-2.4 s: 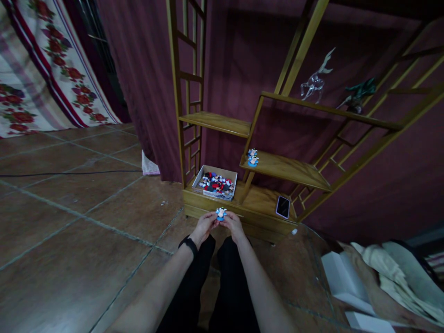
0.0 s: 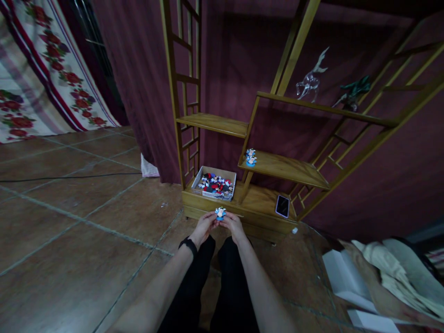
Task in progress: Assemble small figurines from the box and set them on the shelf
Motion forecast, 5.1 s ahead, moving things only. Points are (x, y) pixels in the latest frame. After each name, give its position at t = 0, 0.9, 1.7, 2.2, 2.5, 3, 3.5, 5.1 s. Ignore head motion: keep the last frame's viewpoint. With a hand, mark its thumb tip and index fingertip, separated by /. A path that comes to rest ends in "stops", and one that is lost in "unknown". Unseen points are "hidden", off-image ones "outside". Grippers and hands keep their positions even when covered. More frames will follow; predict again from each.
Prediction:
small figurine on a blue base: (221, 214) (219, 215) (227, 215) (300, 182) (321, 174) (317, 175) stops
left hand: (219, 216)/(219, 214) (223, 218)/(218, 217) (229, 218)/(226, 212) (222, 212)/(221, 209) (222, 211)/(222, 209) unknown
right hand: (223, 216)/(221, 213) (222, 217)/(221, 214) (229, 215)/(230, 213) (304, 181)/(304, 178) (322, 170)/(325, 170) (321, 170)/(320, 167) (316, 175)/(314, 171) (312, 178)/(317, 169)

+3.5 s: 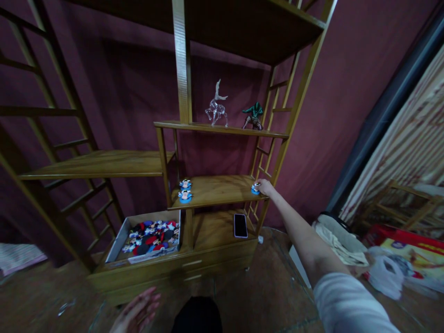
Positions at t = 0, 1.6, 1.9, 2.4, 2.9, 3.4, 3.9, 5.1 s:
small figurine on a blue base: (256, 189) (256, 189) (256, 189) (256, 189) (256, 189) (256, 189) (254, 191) (228, 195)
left hand: (148, 301)/(155, 291) (143, 307)/(151, 293) (143, 307)/(151, 293) (145, 307)/(150, 293) (133, 312)/(141, 296) (129, 313)/(136, 297) (125, 312)/(133, 298) (104, 254)/(101, 250)
right hand: (256, 189)/(254, 186) (254, 194)/(255, 183) (258, 191)/(259, 182) (263, 210)/(261, 204) (256, 200)/(257, 193) (255, 193)/(263, 189) (252, 196)/(259, 191) (152, 245)/(146, 247)

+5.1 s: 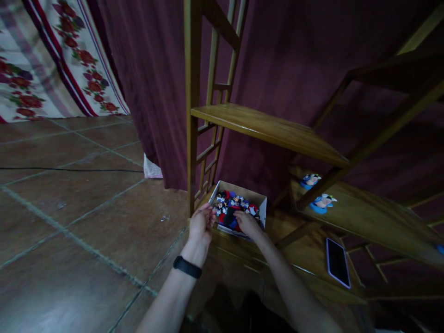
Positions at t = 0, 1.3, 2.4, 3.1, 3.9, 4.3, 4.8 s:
round blue figurine base: hidden (236, 220) (218, 209) (205, 204) (206, 201) stops
left hand: (211, 212)/(209, 206) (237, 218)/(235, 216) (216, 211)/(215, 207) (205, 208)/(205, 203) (205, 206)/(203, 200) stops
right hand: (239, 220)/(232, 217) (242, 218)/(242, 219) (259, 217)/(254, 213) (241, 207)/(240, 201) (236, 207)/(237, 202) (244, 208)/(245, 207) (255, 214)/(255, 213)

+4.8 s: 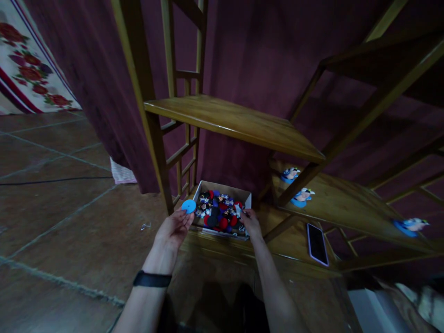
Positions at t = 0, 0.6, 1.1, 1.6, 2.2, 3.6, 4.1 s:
round blue figurine base: (188, 206) (191, 207) (201, 211) (227, 224) (227, 227) (221, 234) (219, 229)
small black-and-white cartoon figure: hidden hidden (231, 210) (242, 218) (234, 218) (223, 224) (220, 219)
left hand: (187, 213)/(186, 205) (190, 215)/(188, 208) (200, 217)/(198, 211) (227, 226)/(227, 222) (228, 223)/(226, 224) (219, 226)/(215, 229) (217, 222)/(216, 223)
right hand: (241, 212)/(240, 211) (237, 211)/(234, 205) (236, 208)/(236, 204) (239, 219)/(240, 211) (234, 222)/(233, 213) (225, 229)/(218, 220) (223, 224)/(225, 206)

